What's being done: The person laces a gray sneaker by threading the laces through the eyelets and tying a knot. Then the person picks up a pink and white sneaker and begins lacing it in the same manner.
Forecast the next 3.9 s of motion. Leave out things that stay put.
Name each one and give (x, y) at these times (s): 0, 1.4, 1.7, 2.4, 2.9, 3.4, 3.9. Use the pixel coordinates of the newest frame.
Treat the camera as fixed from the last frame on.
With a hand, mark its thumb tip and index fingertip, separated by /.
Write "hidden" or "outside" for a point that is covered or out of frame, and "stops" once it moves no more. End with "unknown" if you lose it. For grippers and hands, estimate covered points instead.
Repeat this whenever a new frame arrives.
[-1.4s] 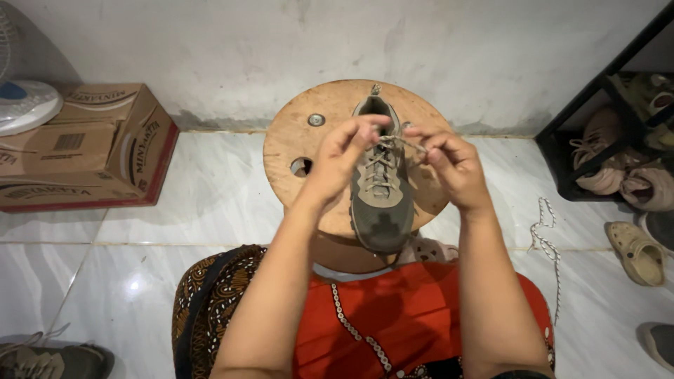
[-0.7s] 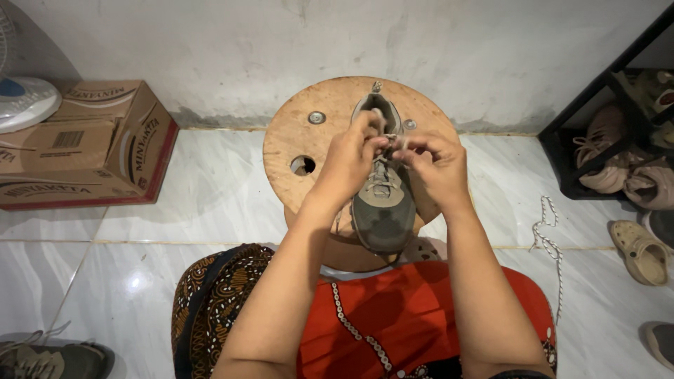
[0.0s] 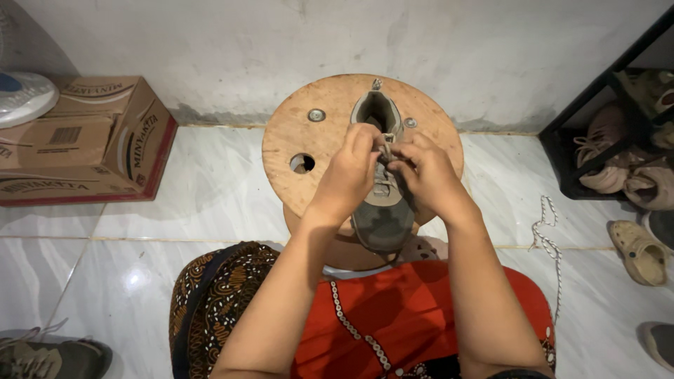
gray sneaker: (381, 179) (381, 174) (389, 157) (84, 256) (79, 287) (85, 293) (81, 287)
left hand: (377, 155)/(377, 140) (322, 153)/(320, 151) (383, 171)/(356, 153) (70, 302)/(46, 293) (84, 310)/(68, 313) (96, 305)/(85, 312) (128, 320)/(96, 326)
right hand: (394, 164)/(389, 149) (440, 146)/(441, 147) (422, 161)/(426, 148) (122, 250)/(136, 227) (105, 270)/(111, 262) (126, 275)/(121, 262) (131, 306)/(119, 297)

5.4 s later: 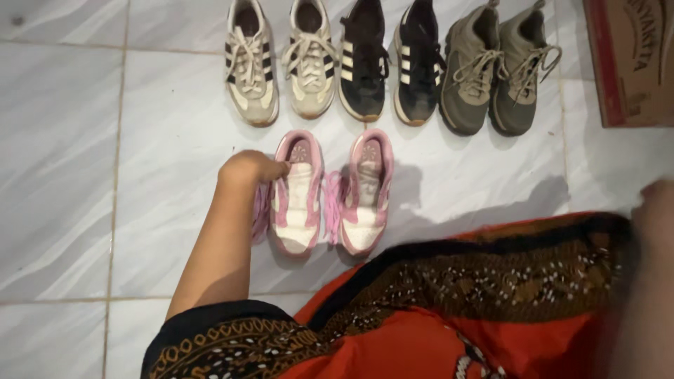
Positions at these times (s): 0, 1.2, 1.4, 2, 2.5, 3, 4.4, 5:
pink and white sneaker: (296, 194) (452, 189) (652, 315) outside outside outside outside outside
pink shoelace: (260, 211) (384, 179) (641, 271) outside outside outside outside outside
left hand: (288, 169)/(268, 170) (461, 136)/(451, 141) outside/(656, 259) outside (617, 275)/(625, 270) outside outside outside
right hand: (608, 206)/(621, 195) (462, 222)/(522, 189) outside outside outside outside outside outside

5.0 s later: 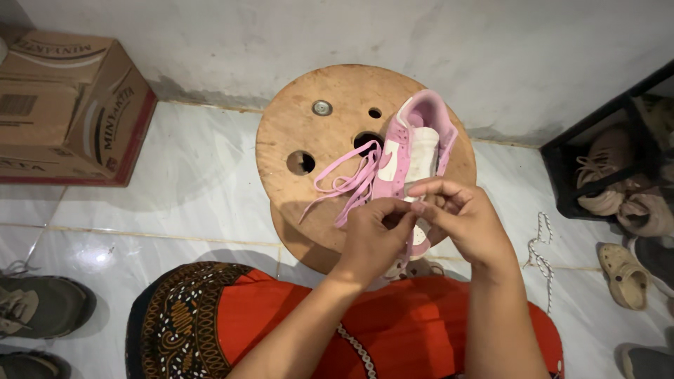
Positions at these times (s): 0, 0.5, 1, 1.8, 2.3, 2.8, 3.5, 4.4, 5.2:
pink and white sneaker: (415, 163) (414, 168) (411, 170) (411, 167) (409, 175) (414, 173) (417, 173) (413, 178) (415, 171)
pink shoelace: (351, 181) (345, 177) (343, 171) (344, 170) (343, 175) (354, 185) (363, 187) (360, 214) (399, 205)
left hand: (416, 213)/(416, 213) (408, 202)/(391, 189) (385, 192)/(386, 186) (383, 190)/(385, 187) (382, 195)/(383, 196) (169, 165)/(170, 159) (352, 176)/(350, 174) (327, 205)/(320, 200) (276, 224)/(285, 232)
right hand: (418, 205)/(410, 195) (432, 193)/(428, 182) (404, 202)/(402, 189) (395, 199)/(399, 193) (390, 207)/(399, 189) (435, 187)/(432, 163) (425, 211)/(423, 182) (411, 213)/(412, 196) (432, 194)/(420, 188)

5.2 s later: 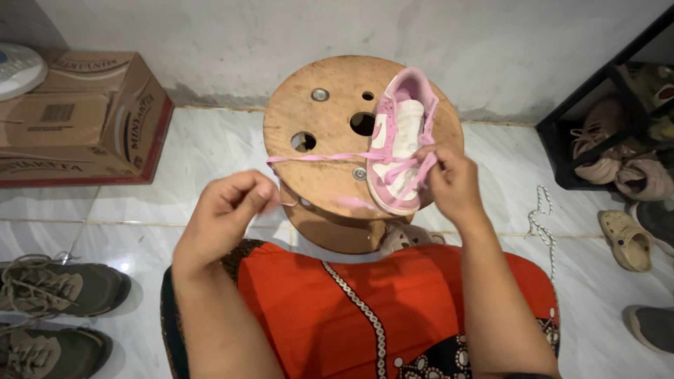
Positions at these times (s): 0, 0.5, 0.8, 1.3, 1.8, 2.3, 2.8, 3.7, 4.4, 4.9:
pink shoelace: (388, 164) (394, 170) (404, 167) (319, 229) (334, 162) (338, 158) (345, 158) (421, 170) (395, 162) (398, 160)
left hand: (279, 192)/(287, 200) (396, 199)/(382, 166) (331, 217)/(331, 217) (212, 149)/(229, 157) (416, 169)/(412, 164) (415, 175)/(411, 164) (422, 169)/(426, 164) (415, 149)/(417, 135) (259, 138)/(263, 139) (359, 171)/(362, 152)
right hand: (426, 163)/(414, 158) (429, 161)/(416, 162) (449, 147)/(436, 153) (411, 214)/(388, 193) (429, 162)/(434, 153) (441, 157)/(439, 149) (438, 157)/(436, 152) (614, 194)/(621, 183) (549, 175)/(545, 173) (451, 162)/(452, 162)

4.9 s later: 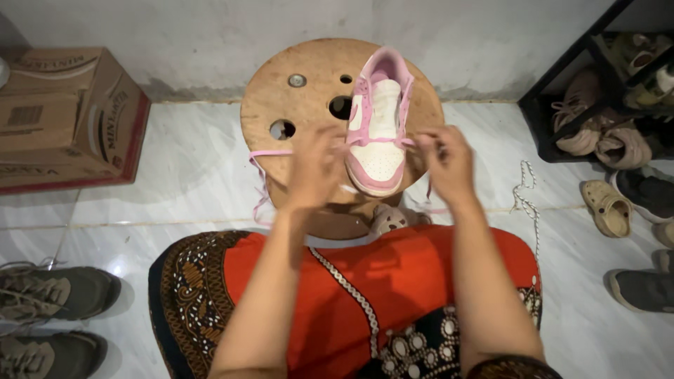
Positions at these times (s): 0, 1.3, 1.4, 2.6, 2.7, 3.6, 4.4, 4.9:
pink and white sneaker: (379, 121) (390, 112) (390, 113) (395, 118) (393, 116) (393, 112) (401, 117) (393, 108)
pink shoelace: (377, 141) (317, 153) (318, 153) (316, 152) (317, 150) (312, 149) (313, 147) (316, 153)
left hand: (338, 154)/(340, 134) (398, 146)/(402, 139) (398, 145)/(401, 139) (399, 154)/(398, 143) (402, 155)/(399, 143) (396, 144)/(395, 138) (386, 143)/(390, 137) (398, 134)/(394, 135)
right hand: (430, 140)/(431, 139) (415, 150)/(414, 140) (414, 149)/(414, 140) (407, 146)/(407, 154) (407, 147)/(407, 149) (404, 145)/(405, 149) (413, 141)/(408, 152) (406, 143)/(407, 144)

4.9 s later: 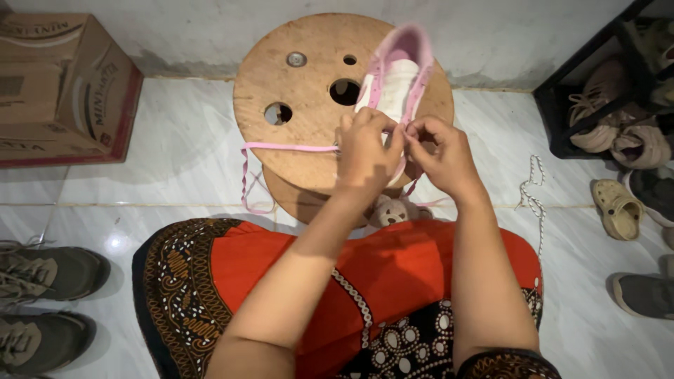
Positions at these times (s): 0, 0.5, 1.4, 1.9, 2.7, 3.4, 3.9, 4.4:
pink and white sneaker: (394, 100) (380, 111) (380, 111) (380, 111) (380, 111) (389, 124) (390, 120) (385, 116)
pink shoelace: (311, 148) (379, 131) (383, 143) (388, 378) (398, 373) (382, 159) (390, 153) (370, 148)
left hand: (400, 131)/(395, 131) (352, 162)/(350, 160) (103, 202)/(98, 206) outside (324, 368)/(323, 330) (386, 161)/(379, 125) (387, 159)/(375, 122) (325, 157)/(324, 104)
right hand: (408, 140)/(409, 141) (427, 159)/(422, 174) (605, 195)/(603, 194) outside (593, 314)/(556, 285) (416, 153)/(421, 160) (448, 151)/(438, 162) (453, 139)/(449, 132)

